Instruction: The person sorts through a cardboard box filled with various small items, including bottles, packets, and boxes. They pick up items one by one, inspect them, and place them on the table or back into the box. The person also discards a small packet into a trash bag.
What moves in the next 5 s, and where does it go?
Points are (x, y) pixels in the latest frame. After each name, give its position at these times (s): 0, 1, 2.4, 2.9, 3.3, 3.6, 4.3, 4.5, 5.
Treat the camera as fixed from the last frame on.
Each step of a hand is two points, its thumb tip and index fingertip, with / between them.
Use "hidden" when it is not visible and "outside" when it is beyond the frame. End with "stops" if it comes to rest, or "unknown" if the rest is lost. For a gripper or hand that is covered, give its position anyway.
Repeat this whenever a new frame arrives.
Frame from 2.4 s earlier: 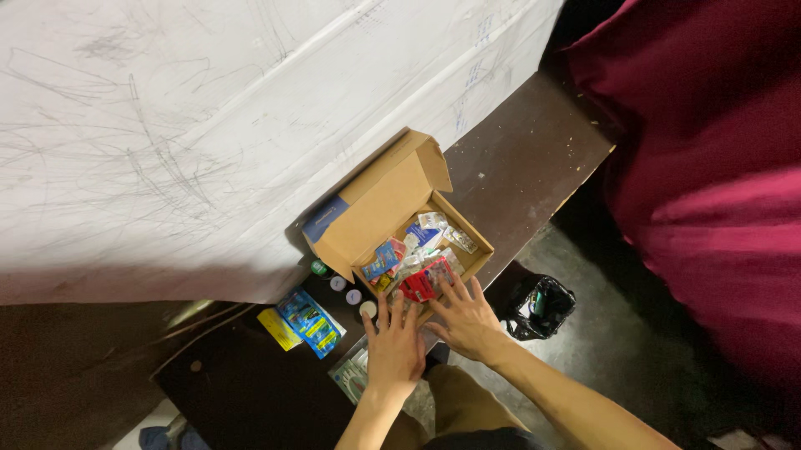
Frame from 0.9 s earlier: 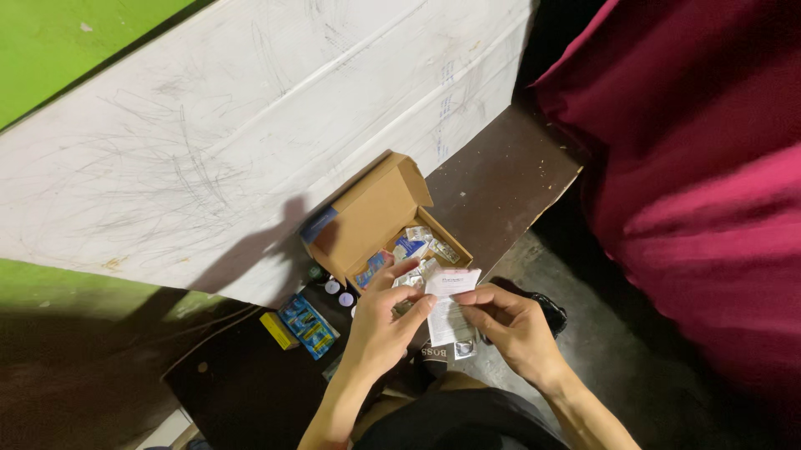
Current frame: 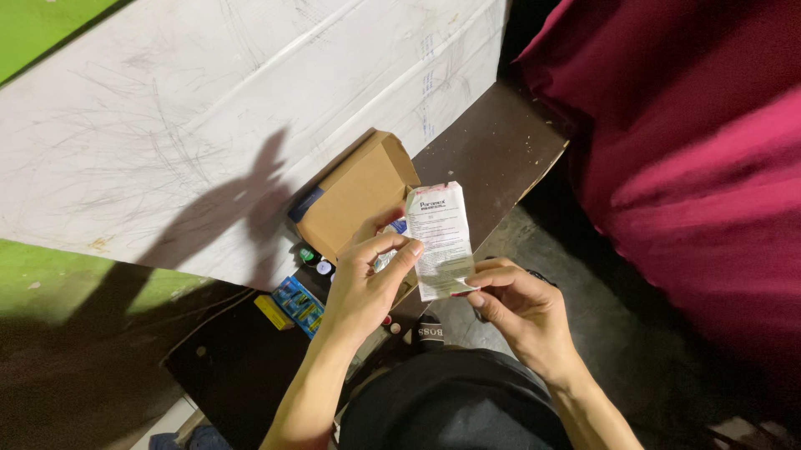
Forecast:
red and white Paramex medicine packet: (439, 240) (442, 248) (422, 260) (378, 308) (355, 322) (356, 337) (360, 329) (363, 328) (361, 334)
left hand: (420, 246)/(419, 248) (418, 248)/(419, 245) (419, 285)/(418, 255) (374, 329)/(379, 309) (340, 346)/(332, 333) (335, 376)/(327, 337) (351, 373)/(359, 339) (355, 373)/(360, 338) (352, 369)/(350, 332)
right hand: (474, 300)/(468, 284) (472, 292)/(480, 265) (468, 288)/(474, 270) (406, 319)/(413, 301) (377, 329)/(379, 322) (373, 343)/(376, 337) (371, 338)/(371, 329) (371, 345)/(373, 332) (373, 355)/(377, 343)

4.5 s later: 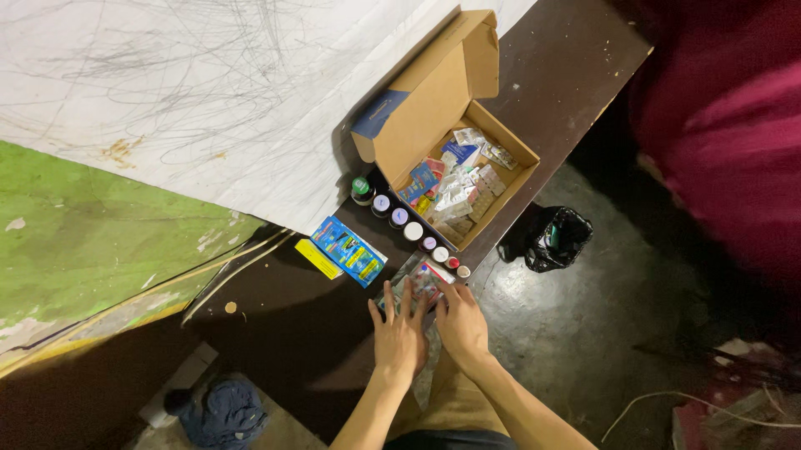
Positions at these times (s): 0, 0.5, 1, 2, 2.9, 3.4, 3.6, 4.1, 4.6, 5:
small blue foil medicine strip: (417, 183) (417, 183) (417, 183) (419, 201) (602, 202) (605, 225) (587, 225) (533, 237) (438, 259) (361, 254)
left hand: (419, 331)/(423, 291) (424, 329)/(421, 285) (448, 282)/(438, 240) (454, 263)/(431, 229) (529, 193)/(531, 199) (600, 203)/(583, 214) (576, 211)/(558, 227) (513, 238)/(506, 265) (422, 267)/(422, 278) (361, 294)/(320, 265)
right hand: (442, 300)/(441, 284) (456, 313)/(458, 299) (475, 260)/(478, 241) (442, 208)/(432, 192) (627, 214)/(630, 182) (643, 209)/(650, 192) (629, 224)/(626, 208) (557, 282)/(572, 246) (460, 294)/(471, 264) (378, 270)/(384, 255)

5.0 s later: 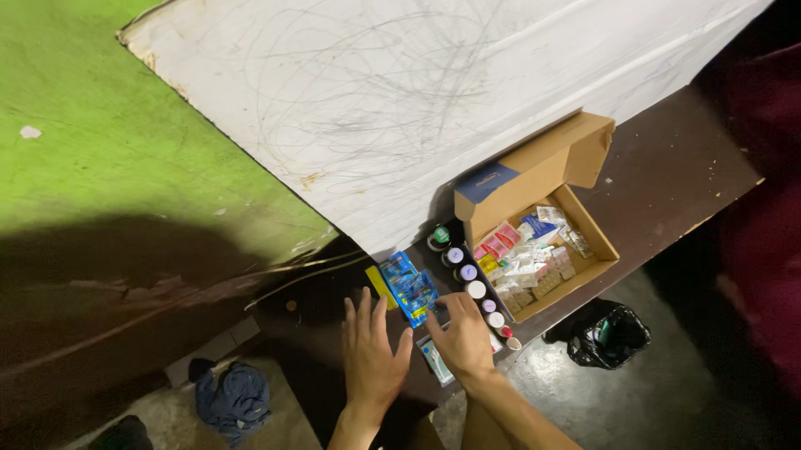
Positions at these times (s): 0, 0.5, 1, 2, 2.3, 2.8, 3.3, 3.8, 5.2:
small blue foil medicine strip: (417, 295) (402, 274) (399, 275) (394, 286) stops
pink and red medicine strip: (497, 243) (497, 243) (497, 243) (497, 243) (497, 243) (515, 253) (643, 318) (662, 310) (518, 295)
left hand: (411, 332)/(382, 295) (406, 324)/(387, 283) (407, 324)/(388, 283) (496, 323)/(482, 281) (505, 323)/(488, 283) (513, 305)/(501, 277) (612, 302)/(597, 307) (623, 296)/(612, 311) (493, 303)/(491, 313)
right hand: (430, 314)/(438, 302) (410, 290)/(418, 281) (405, 289)/(412, 280) (504, 258)/(524, 243) (493, 262)/(513, 239) (530, 261)/(531, 261) (640, 287)/(624, 279) (681, 281)/(649, 279) (522, 342)/(536, 318)

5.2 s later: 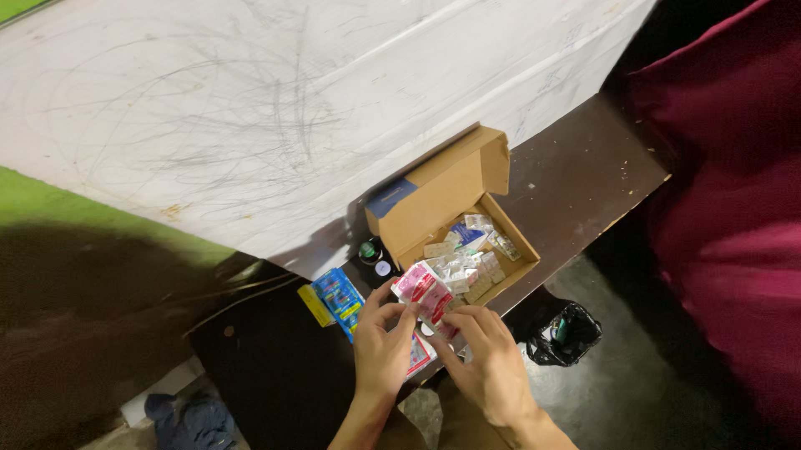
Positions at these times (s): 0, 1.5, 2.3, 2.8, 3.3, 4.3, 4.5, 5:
pink and red medicine strip: (427, 296) (350, 285) (349, 286) (348, 284) (337, 296) stops
left hand: (414, 307)/(415, 316) (335, 342)/(330, 304) (335, 346)/(331, 302) (332, 344)/(330, 302) (352, 342)/(345, 302) (440, 321)/(434, 284) (437, 320)/(429, 287) (429, 323)/(419, 294)
right hand: (435, 343)/(446, 318) (356, 315)/(359, 306) (356, 306)/(368, 274) (349, 300)/(369, 270) (366, 323)/(373, 293) (461, 293)/(459, 263) (457, 294)/(452, 260) (478, 269)/(485, 259)

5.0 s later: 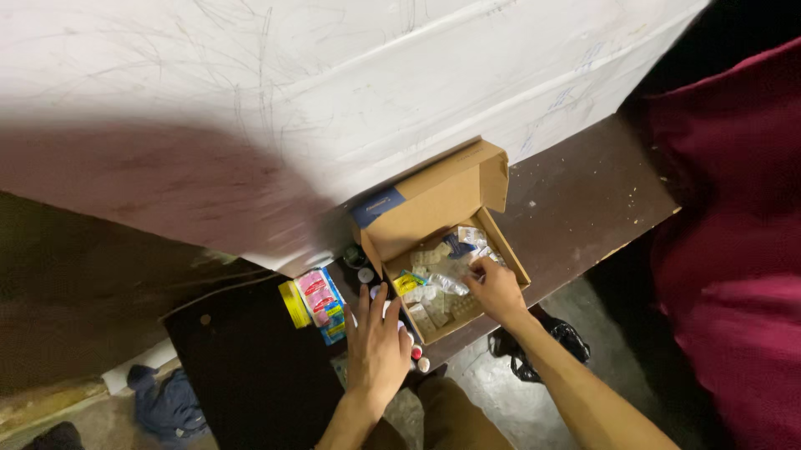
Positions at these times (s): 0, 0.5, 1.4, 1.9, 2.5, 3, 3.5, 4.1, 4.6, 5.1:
large blue medicine strip with silver back: (452, 275) (461, 343) outside outside (351, 439) outside outside (262, 434) (313, 396) (367, 371)
left hand: (403, 329)/(396, 298) (412, 323)/(414, 335) (377, 404)/(373, 393) (362, 400)/(358, 359) (353, 398)/(360, 369) outside (347, 407)/(340, 379) (285, 388)/(279, 355) (313, 384)/(310, 361) (370, 400)/(357, 343)
right hand: (464, 278)/(472, 268) (490, 347)/(494, 333) (423, 429)/(424, 407) (422, 414)/(439, 380) (412, 418)/(415, 386) (421, 441)/(421, 441) (408, 422)/(416, 397) (346, 428)/(373, 378) (372, 398)/(397, 369) (399, 376)/(406, 367)

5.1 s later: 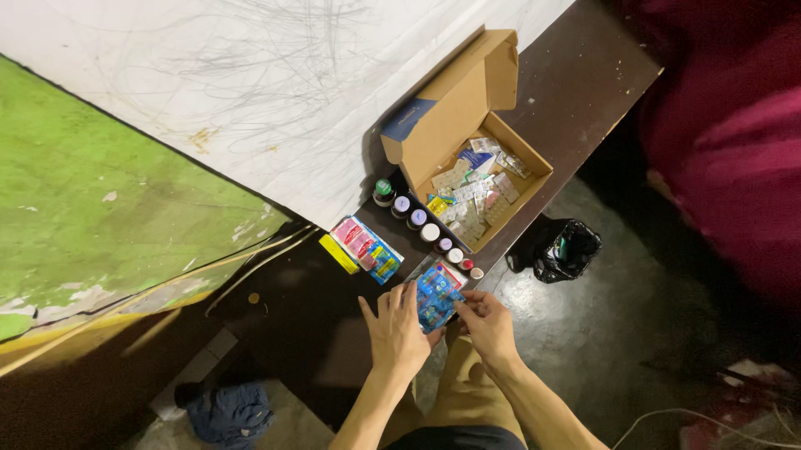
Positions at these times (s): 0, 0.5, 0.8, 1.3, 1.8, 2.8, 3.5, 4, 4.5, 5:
clear plastic bag of orange pills: hidden hidden hidden hidden hidden hidden (479, 181) (499, 197) (526, 206) (490, 211)
left hand: (439, 333)/(411, 282) (438, 326)/(415, 287) (436, 321)/(415, 283) (439, 324)/(416, 282) (451, 317)/(438, 279) (486, 236)/(472, 208) (488, 238)/(471, 210) (495, 228)/(479, 212) (526, 213)/(490, 227) (503, 216)/(484, 223)
right hand: (458, 305)/(461, 297) (453, 328)/(449, 298) (450, 333)/(439, 299) (447, 327)/(437, 297) (470, 320)/(462, 285) (505, 199)/(492, 183) (499, 189)/(499, 184) (530, 181)/(527, 181) (571, 194)/(548, 200) (535, 257)/(535, 222)

